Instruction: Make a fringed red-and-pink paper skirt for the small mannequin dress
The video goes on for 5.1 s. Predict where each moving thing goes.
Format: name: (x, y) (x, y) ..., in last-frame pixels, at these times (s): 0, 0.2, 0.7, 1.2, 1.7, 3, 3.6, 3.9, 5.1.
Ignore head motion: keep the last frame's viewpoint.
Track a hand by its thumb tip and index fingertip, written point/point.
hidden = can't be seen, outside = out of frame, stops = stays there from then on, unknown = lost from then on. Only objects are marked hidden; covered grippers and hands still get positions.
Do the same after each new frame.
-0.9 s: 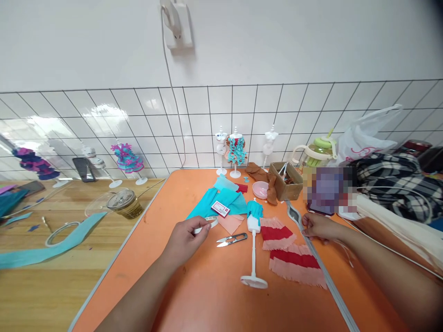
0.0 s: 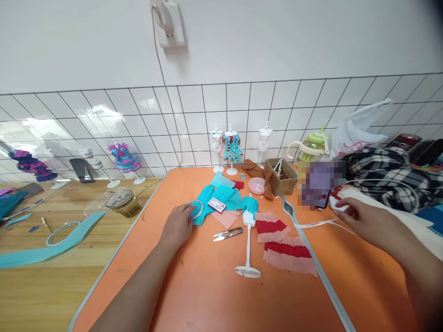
fringed red-and-pink paper piece: (272, 227) (272, 227) (272, 227) (276, 225) (247, 228) (246, 238) (217, 256) (212, 263) (211, 269)
long white tape strip: (317, 222) (317, 222) (317, 222) (317, 222) (317, 222) (317, 222) (317, 222) (311, 225) (379, 208)
left hand: (191, 217)/(198, 211) (223, 240)/(232, 235) (237, 220)/(232, 226) (251, 227)/(238, 243) (247, 207)/(244, 216) (244, 211)/(243, 216) (219, 237)/(218, 235) (206, 240)/(217, 230) (227, 225)/(234, 219)
right hand: (328, 213)/(329, 213) (300, 214)/(298, 217) (294, 202)/(288, 201) (279, 213)/(281, 215) (254, 207)/(253, 196) (262, 194)/(249, 201) (310, 216)/(316, 226) (309, 224)/(314, 229) (351, 203)/(337, 212)

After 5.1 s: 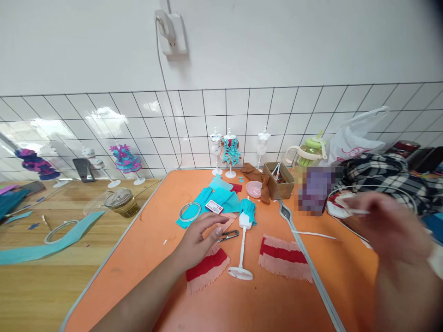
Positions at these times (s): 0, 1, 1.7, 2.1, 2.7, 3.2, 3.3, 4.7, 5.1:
long white tape strip: (357, 211) (231, 238) hidden hidden hidden (306, 226) stops
short white tape piece: hidden hidden hidden (217, 216) (221, 220) (223, 220) (222, 220) (224, 226) (226, 222)
left hand: (222, 227)/(230, 221) (230, 240)/(232, 244) (218, 225)/(220, 230) (219, 220)/(220, 229) (225, 230)/(227, 217) (225, 232)/(227, 215) (225, 234)/(229, 215) (225, 230)/(229, 234) (226, 229)/(232, 231)
right hand: (345, 207)/(332, 216) (236, 238)/(237, 239) (245, 259)/(236, 264) (294, 219)/(296, 218) unknown

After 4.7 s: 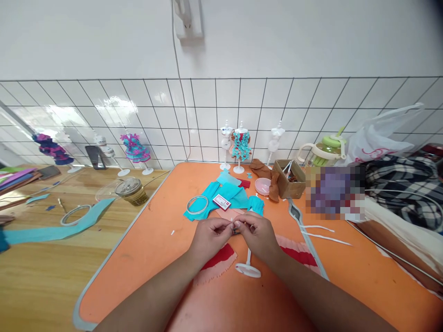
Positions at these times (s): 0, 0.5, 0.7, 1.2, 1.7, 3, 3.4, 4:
left hand: (234, 226)/(238, 230) (236, 225)/(240, 227) (235, 224)/(241, 225) (235, 227)/(239, 234) (236, 227)/(239, 234) (230, 231)/(231, 241) (232, 230)/(235, 236) (235, 225)/(237, 228)
right hand: (238, 222)/(232, 225) (237, 223)/(231, 223) (238, 222)/(232, 221) (237, 225)/(234, 226) (240, 224)/(237, 229) (237, 229)/(234, 232) (236, 229)/(239, 232) (236, 225)/(233, 227)

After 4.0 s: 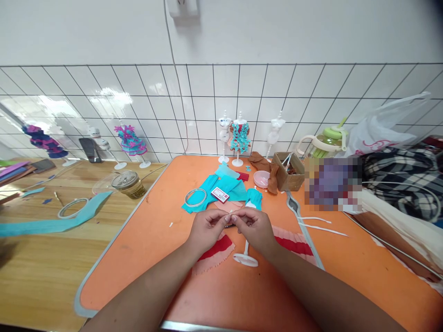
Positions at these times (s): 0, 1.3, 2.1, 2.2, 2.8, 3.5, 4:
short white tape piece: (230, 213) (232, 216) (256, 198) (270, 183) (287, 157) hidden hidden
left hand: (232, 217)/(234, 220) (231, 220)/(236, 225) (225, 213)/(226, 220) (226, 214)/(226, 221) (226, 217)/(225, 225) (227, 225)/(229, 232) (207, 249)/(224, 240)
right hand: (233, 217)/(230, 219) (236, 218)/(234, 220) (259, 193)/(262, 195) (270, 177)/(273, 180) (290, 155)/(288, 154) (237, 227)/(236, 228) (250, 229)/(246, 232)

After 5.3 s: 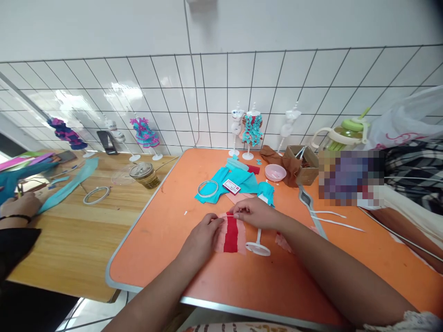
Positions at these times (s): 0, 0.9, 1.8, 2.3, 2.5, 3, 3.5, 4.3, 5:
fringed red-and-pink paper piece: (231, 234) (229, 237) (231, 239) (229, 245) (229, 247) (231, 228) (235, 252) stops
left hand: (218, 230)/(225, 225) (215, 219)/(216, 216) (221, 222)/(225, 224) (220, 228)/(225, 229) (221, 229)/(225, 230) (220, 227)/(223, 227) (223, 230)/(225, 231) (222, 238)/(226, 237) (223, 237)/(227, 236)
right hand: (236, 218)/(236, 222) (238, 253)/(234, 258) (241, 242)/(242, 248) (235, 235)/(233, 242) (237, 239)/(236, 245) (270, 186)/(269, 191) (231, 216)/(234, 222) (235, 226)/(235, 231) (236, 227)/(235, 233)

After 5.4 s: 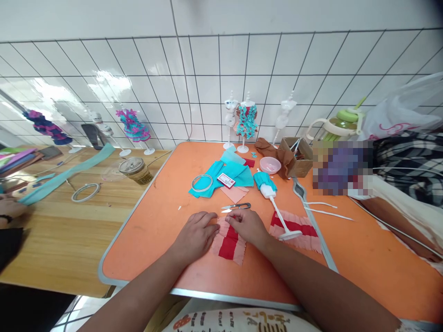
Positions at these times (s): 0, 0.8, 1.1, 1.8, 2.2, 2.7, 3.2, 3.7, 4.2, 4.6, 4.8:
fringed red-and-pink paper piece: (230, 242) (229, 242) (229, 244) (231, 241) (231, 240) (229, 220) (227, 240) (228, 240) (234, 239) (334, 246) (353, 251)
left hand: (216, 230)/(219, 230) (217, 232)/(222, 228) (217, 232)/(225, 222) (220, 233)/(225, 224) (219, 233)/(226, 223) (213, 225)/(220, 222) (212, 226)/(218, 225) (208, 219)/(210, 212) (208, 205)/(210, 207) (264, 173)/(255, 189) unknown
right hand: (228, 218)/(227, 222) (231, 221)/(231, 226) (231, 220)/(233, 225) (238, 218)/(235, 215) (232, 217)/(230, 214) (221, 249)/(219, 237) (226, 230)/(220, 226) (232, 227)/(227, 224) (247, 229)/(246, 234) (324, 202)/(314, 211) (349, 225)/(338, 219)

